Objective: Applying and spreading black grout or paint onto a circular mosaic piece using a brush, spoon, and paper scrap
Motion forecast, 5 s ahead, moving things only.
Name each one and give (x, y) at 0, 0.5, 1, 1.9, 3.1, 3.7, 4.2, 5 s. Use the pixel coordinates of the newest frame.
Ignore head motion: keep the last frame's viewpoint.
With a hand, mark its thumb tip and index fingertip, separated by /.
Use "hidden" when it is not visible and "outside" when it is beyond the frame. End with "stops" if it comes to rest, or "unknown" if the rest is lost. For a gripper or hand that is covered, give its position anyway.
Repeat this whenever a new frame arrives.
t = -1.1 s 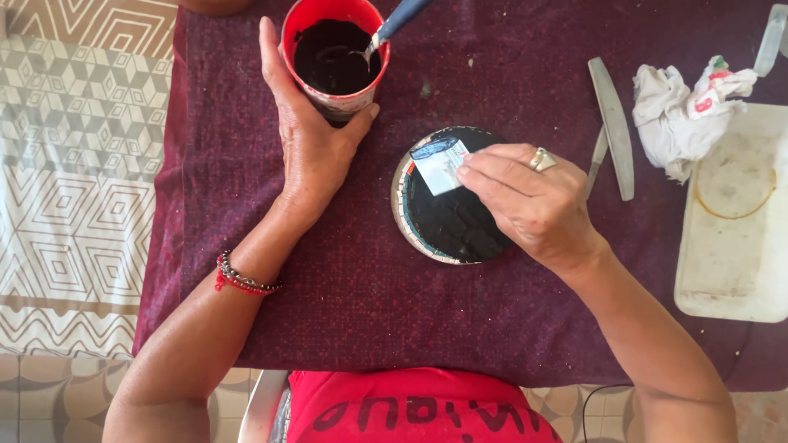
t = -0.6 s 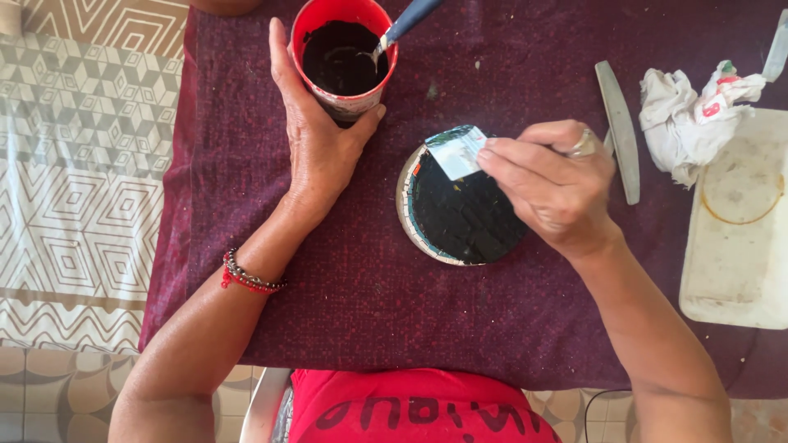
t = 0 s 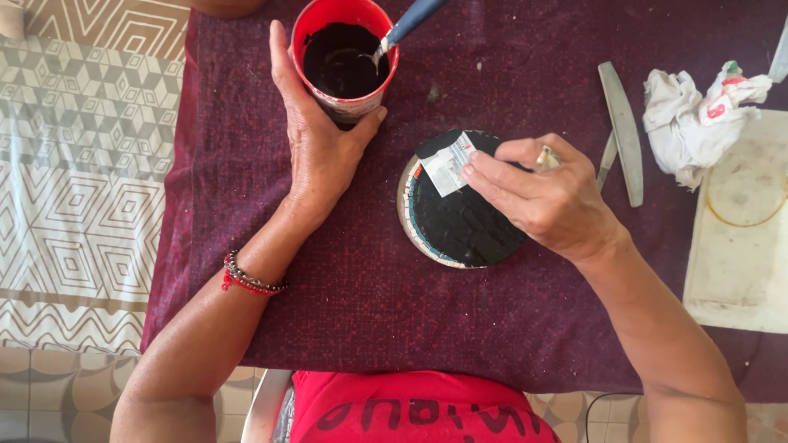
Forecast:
small printed paper scrap: (447, 164) (484, 161) (488, 162) (449, 177) (424, 214) (434, 210) (550, 256) (446, 248)
right hand: (477, 168)/(469, 172) (508, 168)/(509, 163) (485, 172)/(485, 186) (461, 193)/(467, 191) (446, 234)/(434, 231) (449, 226)/(444, 228) (575, 236)/(547, 237) (439, 234)/(443, 232)

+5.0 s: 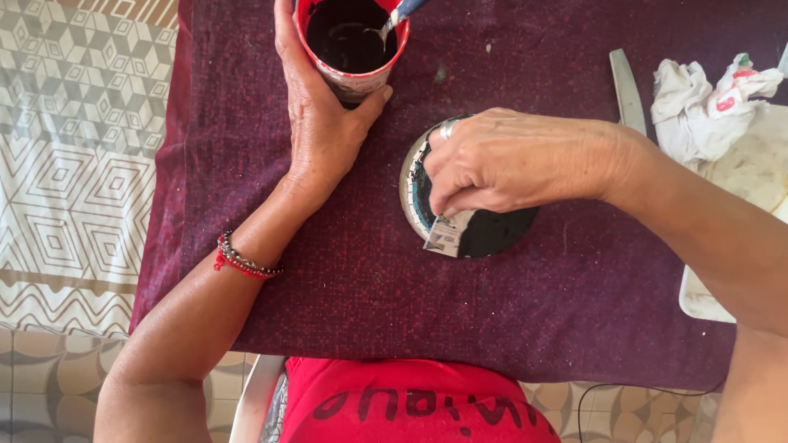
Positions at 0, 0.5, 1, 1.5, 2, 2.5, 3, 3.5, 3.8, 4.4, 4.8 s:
small printed paper scrap: (448, 233) (439, 209) (475, 229) (421, 209) (511, 203) (436, 209) (430, 163) (423, 178) (443, 124) (430, 179) (482, 135)
right hand: (441, 218)/(445, 216) (445, 192)/(439, 189) (472, 213)/(471, 215) (418, 191)/(414, 190) (519, 184)/(502, 188) (422, 195)/(426, 194) (433, 146)/(434, 138) (429, 162)/(429, 153) (462, 110)/(463, 102) (454, 203)/(439, 201) (496, 140)/(494, 157)

